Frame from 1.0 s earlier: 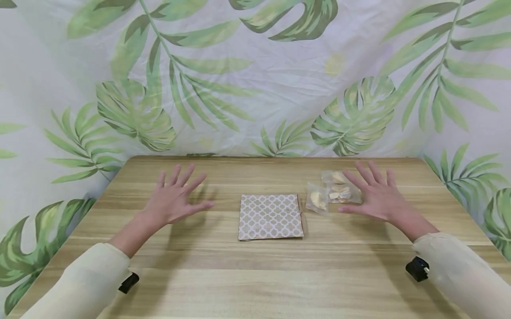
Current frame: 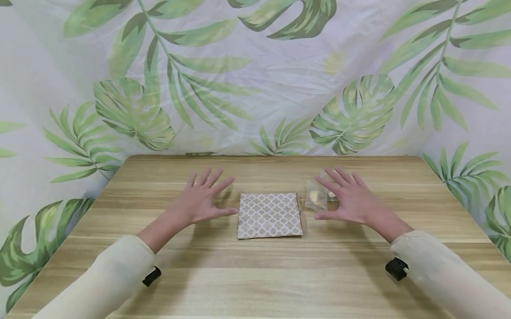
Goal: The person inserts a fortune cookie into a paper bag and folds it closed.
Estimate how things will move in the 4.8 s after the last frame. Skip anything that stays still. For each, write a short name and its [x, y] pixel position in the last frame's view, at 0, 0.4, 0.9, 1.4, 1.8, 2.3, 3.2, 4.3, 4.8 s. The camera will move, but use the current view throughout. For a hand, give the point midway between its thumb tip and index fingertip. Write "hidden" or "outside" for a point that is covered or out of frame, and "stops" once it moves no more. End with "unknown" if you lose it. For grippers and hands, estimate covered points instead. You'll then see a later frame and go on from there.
left hand: [225, 193] [238, 200] [249, 208] [255, 213] [252, 215] [254, 216] [262, 213] [263, 211] [266, 210]
right hand: [306, 195] [299, 197] [290, 199] [289, 206] [289, 212] [287, 214] [285, 214] [282, 205] [282, 203]

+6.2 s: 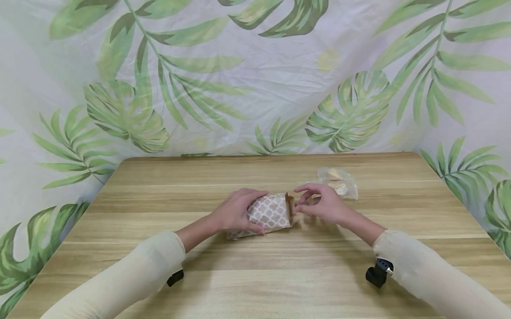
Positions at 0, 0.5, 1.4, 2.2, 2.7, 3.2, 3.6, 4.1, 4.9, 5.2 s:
wrapped fortune cookie: [310, 196] [310, 196] [313, 195] [313, 195] [312, 196] [309, 199] [306, 201] [301, 205] stops
right hand: [286, 200] [300, 193] [307, 194] [307, 195] [306, 197] [303, 202] [300, 204] [297, 206] [293, 207] [293, 208]

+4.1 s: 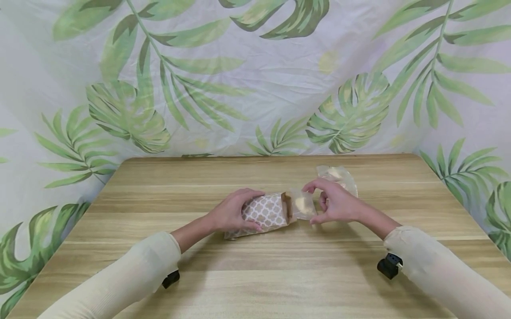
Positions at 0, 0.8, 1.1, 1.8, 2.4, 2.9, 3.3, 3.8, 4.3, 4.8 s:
wrapped fortune cookie: [302, 205] [298, 206] [298, 206] [297, 208] [296, 208] [294, 211] [294, 210] stops
right hand: [297, 207] [294, 208] [293, 208] [291, 208] [287, 207] [284, 211] [289, 209] [284, 209] stops

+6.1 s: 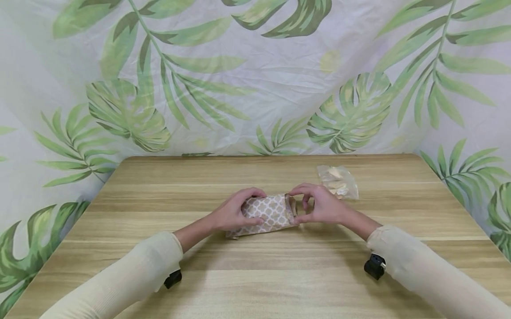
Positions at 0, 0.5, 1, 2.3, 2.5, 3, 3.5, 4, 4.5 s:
wrapped fortune cookie: [339, 189] [339, 189] [339, 189] [339, 189] [338, 189] [338, 190] [332, 195] stops
right hand: [282, 208] [278, 209] [283, 207] [322, 187] [326, 186] [331, 187] [328, 190] [323, 192] [321, 197]

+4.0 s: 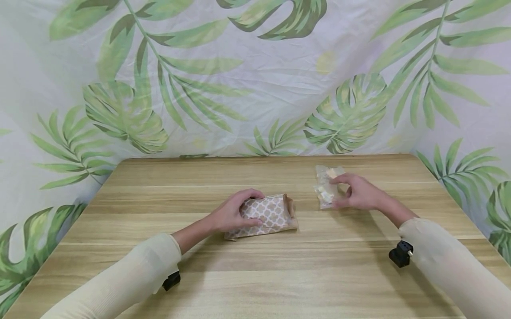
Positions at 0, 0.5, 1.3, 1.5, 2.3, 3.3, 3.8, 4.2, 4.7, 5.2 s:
wrapped fortune cookie: [329, 196] [327, 197] [327, 200] [327, 199] [317, 203] [301, 211] [299, 209] [298, 207] [297, 210] [294, 213]
right hand: [321, 193] [319, 197] [321, 201] [321, 201] [312, 204] [297, 210] [295, 207] [294, 205] [293, 209] [285, 211]

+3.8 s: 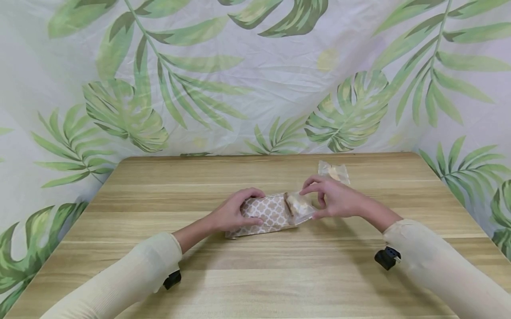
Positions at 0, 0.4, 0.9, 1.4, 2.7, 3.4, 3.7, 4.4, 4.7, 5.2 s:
right hand: [296, 206] [295, 204] [294, 207] [285, 209] [288, 205] [285, 208] [281, 209] [275, 211] stops

